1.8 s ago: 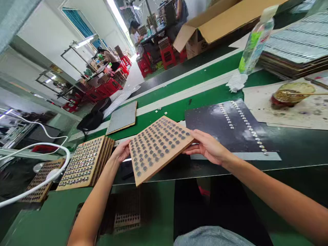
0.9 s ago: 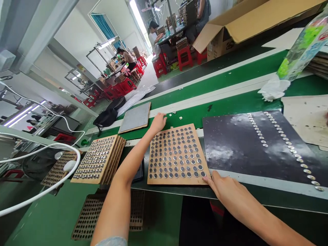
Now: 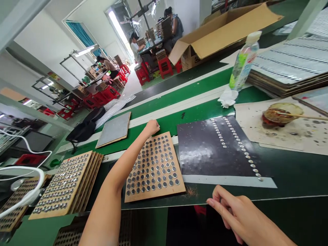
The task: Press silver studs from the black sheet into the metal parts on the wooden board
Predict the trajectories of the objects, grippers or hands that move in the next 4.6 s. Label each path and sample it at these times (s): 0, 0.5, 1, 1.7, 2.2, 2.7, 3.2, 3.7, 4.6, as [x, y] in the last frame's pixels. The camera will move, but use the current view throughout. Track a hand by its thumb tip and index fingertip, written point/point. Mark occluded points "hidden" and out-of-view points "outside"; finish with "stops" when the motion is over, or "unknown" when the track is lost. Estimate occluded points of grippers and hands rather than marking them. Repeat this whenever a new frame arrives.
crumpled white tissue: [228, 97] [228, 97] [228, 97] [220, 90] [221, 92] [226, 94] stops
silver stud: [260, 179] [260, 179] [260, 179] [260, 179] [260, 179] [260, 179] [260, 179] [260, 180] [205, 192]
left hand: [163, 126]/[161, 123] [204, 114]/[201, 113] [247, 99]/[244, 95] [227, 102]/[220, 93] [221, 92]/[217, 90] [222, 92]/[223, 89] [204, 124]/[205, 126] [185, 191]/[192, 191] [204, 190]/[203, 194]
right hand: [206, 197]/[215, 210] [235, 194]/[243, 209] [269, 207]/[276, 226] [259, 202]/[263, 218] [256, 198]/[261, 213] [254, 195]/[258, 210] [282, 179]/[275, 177] [263, 178]/[262, 180] [209, 193]/[208, 194]

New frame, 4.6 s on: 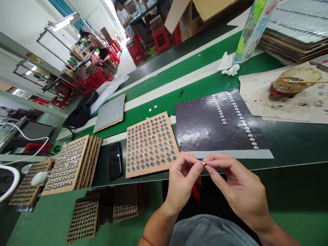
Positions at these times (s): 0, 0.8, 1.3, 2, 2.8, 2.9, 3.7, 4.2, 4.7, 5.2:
silver stud: [203, 164] [197, 157] [196, 157] [196, 158] [197, 156] [197, 151] [199, 147] [199, 147] [198, 147] [195, 147]
left hand: [202, 162]/[201, 166] [193, 156]/[195, 163] [193, 155]/[195, 164] [192, 158]/[195, 163] [192, 153]/[195, 160] [193, 150]/[195, 155] [200, 146]/[200, 142] [192, 145]/[194, 146] [191, 145]/[193, 146] [185, 147]/[188, 150]
right hand: [207, 165]/[206, 166] [203, 160]/[202, 163] [206, 155]/[205, 160] [201, 161]/[203, 163] [209, 154]/[210, 160] [209, 151]/[209, 156] [204, 142]/[204, 147] [206, 140]/[207, 145] [203, 146]/[203, 146] [199, 146]/[197, 148]

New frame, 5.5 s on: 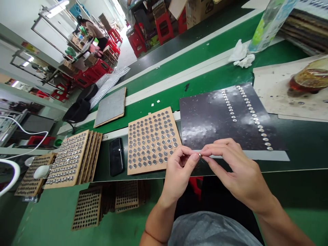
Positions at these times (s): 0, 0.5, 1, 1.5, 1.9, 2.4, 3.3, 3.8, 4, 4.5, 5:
left hand: [198, 152]/[197, 157] [194, 149]/[195, 157] [195, 152]/[197, 158] [190, 152]/[195, 157] [192, 153]/[194, 160] [190, 152]/[192, 159] [191, 153]/[193, 159] [192, 155]/[194, 161] [193, 155]/[196, 162] [195, 155]/[197, 163] [192, 154]/[196, 160]
right hand: [205, 156]/[202, 156] [207, 158]/[202, 153] [203, 155]/[204, 158] [206, 155]/[207, 159] [202, 155]/[201, 158] [199, 156]/[201, 160] [201, 155]/[200, 155] [204, 154]/[202, 158] [204, 152]/[203, 158] [203, 155]/[201, 155] [209, 149]/[209, 152]

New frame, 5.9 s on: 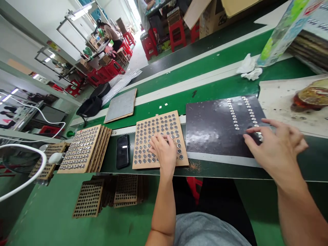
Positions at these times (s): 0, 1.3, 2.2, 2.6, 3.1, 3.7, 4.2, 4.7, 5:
silver stud: [237, 128] [201, 156] [203, 159] [205, 160] [205, 160] [206, 162] [204, 158] [203, 157] [202, 156]
left hand: [169, 137]/[170, 139] [196, 155]/[198, 162] [196, 157]/[199, 165] [198, 160]/[200, 163] [198, 158]/[200, 164] [200, 160]/[203, 165] [197, 158]/[199, 164] [198, 154]/[199, 164] [199, 153]/[200, 163]
right hand: [245, 135]/[248, 137] [205, 164]/[204, 158] [218, 158]/[214, 161] [207, 162]/[208, 167] [218, 160]/[217, 166] [216, 161]/[210, 160] [207, 160]/[208, 165] [205, 160]/[206, 163] [209, 158]/[209, 154]

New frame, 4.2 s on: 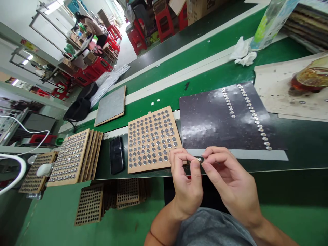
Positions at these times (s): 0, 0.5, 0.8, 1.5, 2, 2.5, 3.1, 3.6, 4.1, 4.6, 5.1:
silver stud: [200, 159] [198, 158] [198, 156] [200, 158] [200, 158] [183, 147] [172, 139] stops
silver stud: [233, 116] [233, 116] [233, 116] [233, 116] [233, 116] [233, 116] [233, 116] [202, 148] [193, 156] [196, 157] [197, 160]
left hand: [192, 158]/[195, 165] [193, 154]/[195, 164] [194, 153]/[196, 163] [195, 156]/[198, 166] [196, 154]/[197, 163] [165, 140]/[168, 143] [167, 142]/[169, 146] [187, 147]/[190, 152] [187, 152]/[191, 161] [190, 155]/[194, 162] [191, 157]/[195, 164]
right hand: [204, 160]/[205, 166] [201, 159]/[202, 163] [205, 158]/[205, 152] [211, 153]/[207, 155] [205, 152]/[207, 161] [226, 136]/[225, 131] [234, 117]/[237, 118] [208, 146]/[206, 147] [199, 161]/[196, 158] [204, 158]/[204, 162] [209, 155]/[207, 159]

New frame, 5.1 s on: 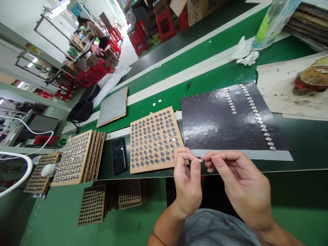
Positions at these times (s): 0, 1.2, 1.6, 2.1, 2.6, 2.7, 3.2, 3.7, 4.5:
silver stud: [200, 161] [200, 159] [201, 160] [181, 148] [168, 141] stops
silver stud: [234, 113] [234, 113] [234, 113] [234, 113] [234, 113] [233, 114] [205, 145] [198, 157] [196, 158]
left hand: [194, 157]/[198, 165] [194, 157]/[197, 165] [196, 155]/[200, 164] [159, 141]/[162, 145] [161, 142]/[163, 144] [162, 142]/[164, 144] [195, 146]/[197, 152] [197, 152]/[199, 160] [192, 155]/[196, 162]
right hand: [212, 155]/[210, 159] [206, 162]/[206, 167] [206, 160]/[205, 163] [227, 132]/[227, 127] [238, 117]/[243, 118] [236, 113]/[241, 115] [212, 142]/[211, 143] [207, 158]/[205, 156] [211, 156]/[210, 161]

